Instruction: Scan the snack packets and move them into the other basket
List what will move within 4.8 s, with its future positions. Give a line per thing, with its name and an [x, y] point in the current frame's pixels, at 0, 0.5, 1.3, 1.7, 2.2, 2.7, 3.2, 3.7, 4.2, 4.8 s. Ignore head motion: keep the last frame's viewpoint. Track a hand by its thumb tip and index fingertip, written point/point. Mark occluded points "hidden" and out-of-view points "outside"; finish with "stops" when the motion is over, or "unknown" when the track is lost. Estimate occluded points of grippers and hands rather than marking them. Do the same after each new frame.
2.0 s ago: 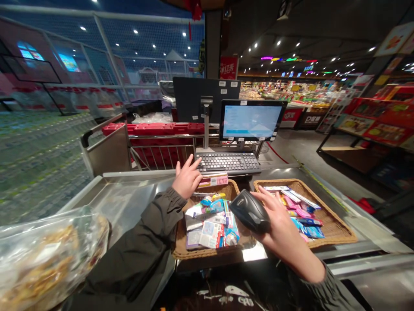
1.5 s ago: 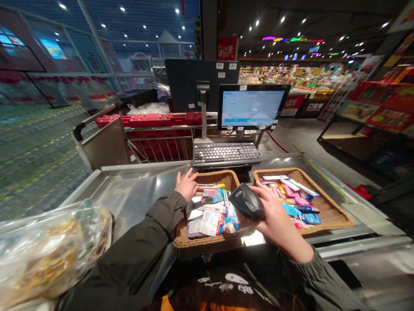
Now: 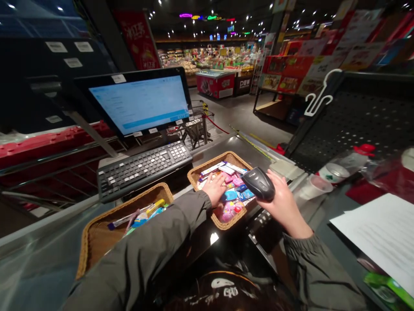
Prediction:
black barcode scanner: [259, 184] [265, 180] [251, 181] [198, 198] [132, 234] [137, 240] [150, 239] [212, 191] [242, 182] [248, 176]
small blue candy box: [231, 195] [231, 195] [219, 174] [150, 181] [76, 219] [93, 233] [138, 268] hidden hidden hidden
left hand: [223, 207]/[227, 189] [226, 199]/[226, 190] [214, 177]/[212, 175] [138, 189]/[138, 186] [58, 231]/[62, 226] [78, 241]/[78, 238] [128, 266]/[129, 259] [161, 234]/[165, 219] [220, 211]/[226, 200] [243, 207]/[243, 206]
right hand: [257, 196]/[257, 179] [264, 191]/[263, 176] [251, 193]/[248, 176] [203, 209]/[192, 191] [147, 243]/[125, 231] [151, 250]/[133, 236] [161, 251]/[145, 236] [216, 203]/[210, 185] [244, 193]/[240, 177] [248, 186]/[246, 174]

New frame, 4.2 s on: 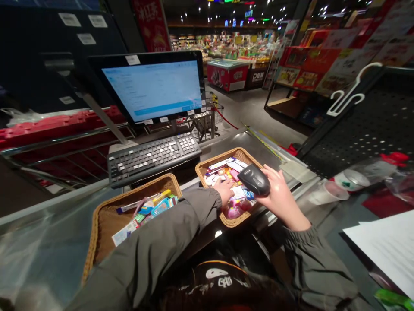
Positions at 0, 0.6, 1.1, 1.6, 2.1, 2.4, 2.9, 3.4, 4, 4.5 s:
black barcode scanner: [254, 181] [260, 175] [264, 175] [264, 176] [267, 177] [278, 181] [215, 211] [166, 245] [157, 248] [161, 243]
round white and pink candy: [234, 210] [234, 210] [234, 210] [234, 210] [246, 196] [236, 180] [171, 178] [125, 201] [129, 210] [123, 218]
left hand: [226, 207]/[232, 197] [249, 206]/[250, 204] [238, 196]/[238, 187] [238, 199]/[239, 191] [251, 205]/[253, 196] [237, 188]/[240, 176] [166, 193]/[171, 173] [106, 226]/[118, 197] [116, 226]/[119, 210] [113, 223]/[120, 214]
right hand: [255, 193]/[252, 175] [260, 186]/[258, 172] [263, 187]/[263, 171] [263, 187]/[263, 172] [265, 188]/[266, 173] [274, 193]/[275, 173] [220, 220]/[205, 200] [175, 257]/[151, 238] [166, 262]/[147, 245] [170, 256]/[155, 238]

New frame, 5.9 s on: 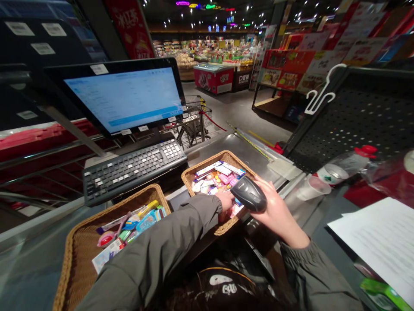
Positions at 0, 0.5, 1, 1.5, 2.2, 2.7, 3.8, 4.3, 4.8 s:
black barcode scanner: [249, 194] [246, 195] [240, 191] [153, 217] [107, 250] [134, 241] [230, 192] [252, 186] [257, 184]
small pink-purple candy pouch: [220, 211] [220, 206] [195, 179] [84, 191] [17, 219] [97, 240] hidden hidden hidden
right hand: [249, 207]/[247, 188] [246, 208]/[244, 188] [238, 203]/[238, 180] [163, 232]/[143, 211] [126, 260]/[87, 245] [147, 255]/[127, 238] [230, 205]/[230, 184] [249, 198]/[251, 180] [255, 195]/[257, 176]

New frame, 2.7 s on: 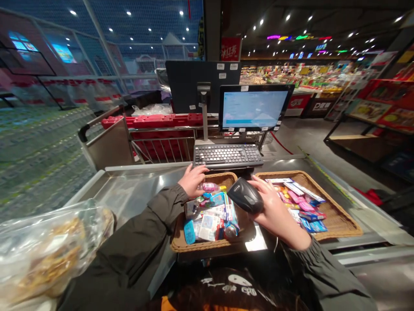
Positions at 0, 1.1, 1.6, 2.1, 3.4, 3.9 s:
black barcode scanner: [245, 196] [327, 202] [353, 208] [361, 209] [273, 193] [261, 191]
small pink-purple candy pouch: [209, 187] hidden hidden hidden [229, 214] [229, 214]
long colourful flat snack packet: hidden [272, 198] [272, 198] [270, 194] [224, 164] [214, 167]
left hand: [204, 191]/[204, 186] [264, 204]/[268, 195] unknown
right hand: [252, 210]/[242, 192] [324, 213]/[328, 195] [348, 217]/[353, 201] [355, 219]/[362, 202] [277, 207]/[269, 187] [264, 205]/[258, 187]

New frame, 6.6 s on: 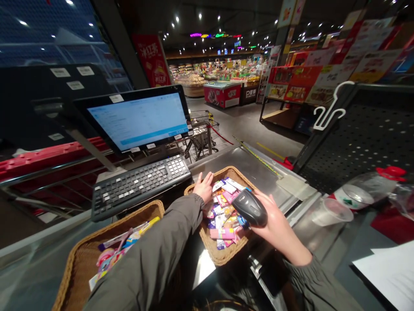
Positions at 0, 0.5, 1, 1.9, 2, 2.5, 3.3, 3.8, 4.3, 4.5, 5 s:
black barcode scanner: [250, 208] [253, 210] [229, 201] [130, 254] [129, 254] [146, 254] [168, 258] [235, 233] [272, 226] [274, 222] [270, 220]
white and blue stick packet: [218, 185] [217, 184] [197, 167] [114, 186] [113, 188] [128, 206] [119, 243] [113, 241] stops
left hand: [213, 194]/[212, 190] [212, 188]/[211, 185] [178, 180]/[177, 178] [59, 219]/[59, 216] [59, 220]/[58, 218] [89, 233]/[87, 231] [138, 261]/[140, 251] [191, 219]/[188, 202] [236, 193]/[222, 184] [236, 191]/[224, 183] [224, 201]/[219, 184]
right hand: [249, 221]/[249, 199] [252, 223]/[252, 201] [228, 215]/[226, 193] [141, 271]/[122, 250] [139, 272]/[122, 249] [156, 273]/[142, 250] [177, 273]/[164, 254] [235, 249]/[233, 225] [274, 239]/[270, 217] [277, 235]/[273, 215] [270, 232]/[270, 209]

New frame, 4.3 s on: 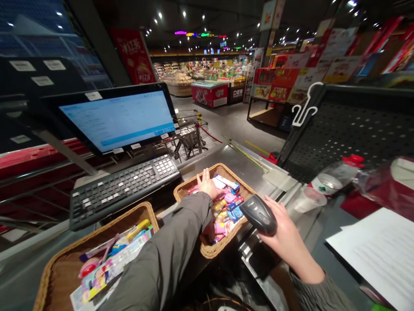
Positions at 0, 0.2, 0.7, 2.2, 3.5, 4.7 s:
black barcode scanner: [258, 215] [260, 212] [256, 210] [115, 249] [146, 251] [254, 221]
white packet with red edge: [218, 184] [218, 184] [214, 187] [46, 239] [124, 253] [139, 237]
left hand: [225, 189]/[212, 182] [225, 188]/[214, 181] [214, 198]/[209, 182] [52, 258]/[27, 224] [121, 268]/[121, 241] [223, 184]/[219, 186]
right hand: [260, 227]/[256, 207] [262, 224]/[258, 205] [256, 221]/[255, 200] [125, 267]/[107, 245] [156, 268]/[143, 249] [255, 233]/[251, 209]

